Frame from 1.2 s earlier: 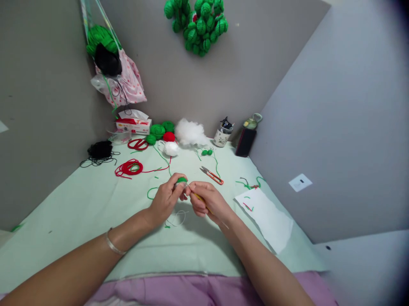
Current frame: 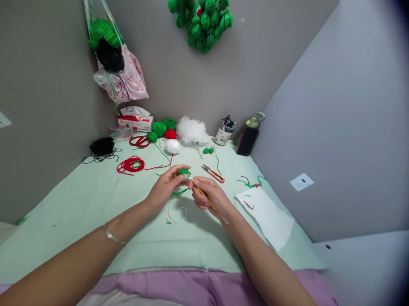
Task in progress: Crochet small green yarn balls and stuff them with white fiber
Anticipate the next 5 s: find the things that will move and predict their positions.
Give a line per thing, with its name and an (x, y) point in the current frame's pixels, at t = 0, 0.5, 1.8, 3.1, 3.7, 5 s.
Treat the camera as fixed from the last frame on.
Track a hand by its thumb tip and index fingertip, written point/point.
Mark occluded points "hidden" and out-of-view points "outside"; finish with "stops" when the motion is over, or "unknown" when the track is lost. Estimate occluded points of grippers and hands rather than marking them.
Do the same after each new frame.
small green crochet ball with trailing yarn: (184, 173) (186, 175) (181, 175) (188, 183) (185, 181) (180, 174)
left hand: (187, 175)/(190, 168) (190, 177)/(192, 171) (184, 179)/(186, 173) (192, 183)/(191, 180) (184, 184)/(188, 179) (184, 176)/(184, 170)
right hand: (193, 178)/(192, 188) (192, 180)/(193, 189) (188, 183)/(186, 192) (194, 178)/(197, 185) (184, 190)/(186, 197) (179, 198)/(181, 205)

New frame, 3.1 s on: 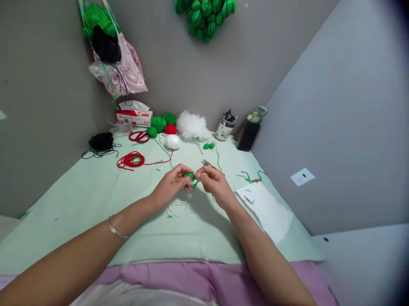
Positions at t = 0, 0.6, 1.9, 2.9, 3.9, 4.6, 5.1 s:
small green crochet ball with trailing yarn: (189, 178) (185, 176) (181, 168) (186, 172) (175, 165) (187, 171) (184, 171)
yellow-handled crochet hook: hidden hidden hidden (206, 194) (197, 220) hidden hidden
left hand: (193, 177)/(192, 175) (185, 179)/(189, 174) (185, 170)/(185, 165) (192, 174)/(188, 169) (180, 167)/(181, 163) (190, 173)/(190, 168) (187, 172)/(185, 169)
right hand: (195, 173)/(198, 179) (185, 185)/(187, 191) (181, 192)/(183, 199) (192, 176)/(189, 187) (173, 205)/(170, 222) (189, 173)/(190, 174) (200, 176)/(201, 176)

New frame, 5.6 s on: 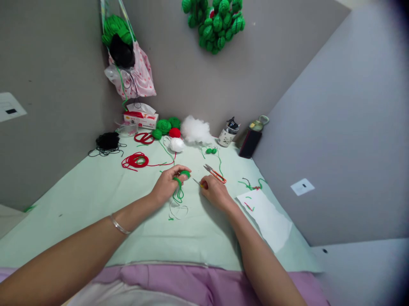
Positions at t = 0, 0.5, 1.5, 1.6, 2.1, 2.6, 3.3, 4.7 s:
small green crochet ball with trailing yarn: (185, 174) (181, 173) (188, 177) (187, 177) (172, 163) (178, 166) (187, 174) (188, 180)
yellow-handled crochet hook: (201, 185) (204, 197) (193, 184) (193, 184) hidden hidden hidden (213, 185)
left hand: (189, 177)/(190, 173) (186, 176)/(184, 172) (190, 179)/(191, 179) (190, 180)/(191, 179) (176, 165)/(179, 163) (185, 176)/(184, 163) (192, 175)/(190, 172) (190, 182)/(192, 180)
right hand: (205, 190)/(201, 187) (194, 183)/(191, 184) (191, 186)/(192, 188) (191, 187)/(191, 188) (191, 191)/(186, 191) (189, 184)/(189, 190) (191, 186)/(196, 187) (190, 187)/(188, 191)

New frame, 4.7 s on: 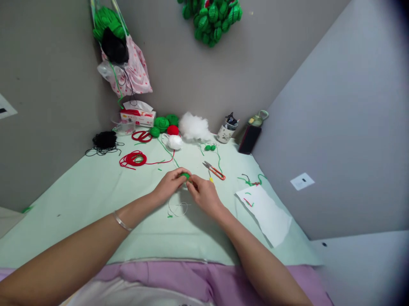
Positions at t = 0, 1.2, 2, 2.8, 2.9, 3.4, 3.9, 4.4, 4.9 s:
left hand: (189, 179)/(191, 177) (190, 178)/(189, 175) (196, 180)/(197, 180) (188, 174)/(187, 170) (186, 172)/(188, 168) (191, 176)/(185, 171) (188, 178)/(190, 174) (187, 174)/(184, 169) (186, 176)/(189, 170)
right hand: (189, 184)/(187, 188) (200, 174)/(203, 180) (193, 179)/(196, 187) (190, 178)/(190, 186) (189, 180)/(192, 187) (190, 177)/(192, 181) (188, 182)/(189, 190) (181, 185)/(183, 196) (190, 178)/(188, 173)

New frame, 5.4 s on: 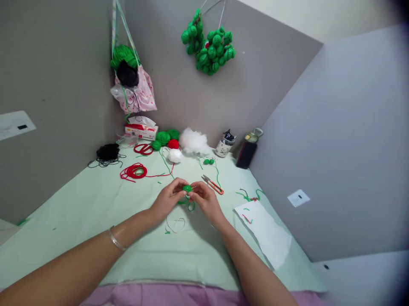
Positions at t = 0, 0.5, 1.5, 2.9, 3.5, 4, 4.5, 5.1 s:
right hand: (188, 192)/(191, 189) (201, 187)/(201, 185) (188, 194)/(184, 201) (185, 196)/(181, 203) (188, 195)/(187, 180) (203, 183)/(200, 192) (192, 193)/(195, 201) (189, 195)/(190, 201)

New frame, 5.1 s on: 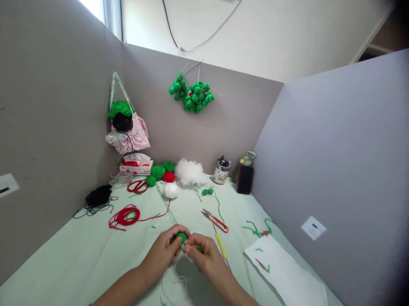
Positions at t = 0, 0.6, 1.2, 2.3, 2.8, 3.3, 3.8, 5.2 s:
small green crochet ball with trailing yarn: (181, 238) (169, 232) (173, 241) (154, 216) (159, 218) (177, 240) stops
yellow-handled crochet hook: (221, 247) (221, 247) (221, 247) (235, 240) (247, 216) (202, 241) (218, 245) (195, 250)
orange thread snips: (216, 221) (213, 220) (207, 224) (208, 234) stops
left hand: (186, 238)/(189, 241) (172, 232)/(174, 234) (177, 235)/(180, 237) (162, 212)/(158, 215) (166, 215)/(163, 217) (185, 238)/(183, 239) (186, 239)/(185, 242) (181, 230)/(180, 231)
right hand: (184, 248)/(187, 256) (223, 220)/(217, 217) (205, 236)/(203, 235) (228, 219)/(226, 228) (236, 209)/(239, 205) (185, 243)/(190, 245) (208, 223)/(209, 227) (184, 247)/(182, 247)

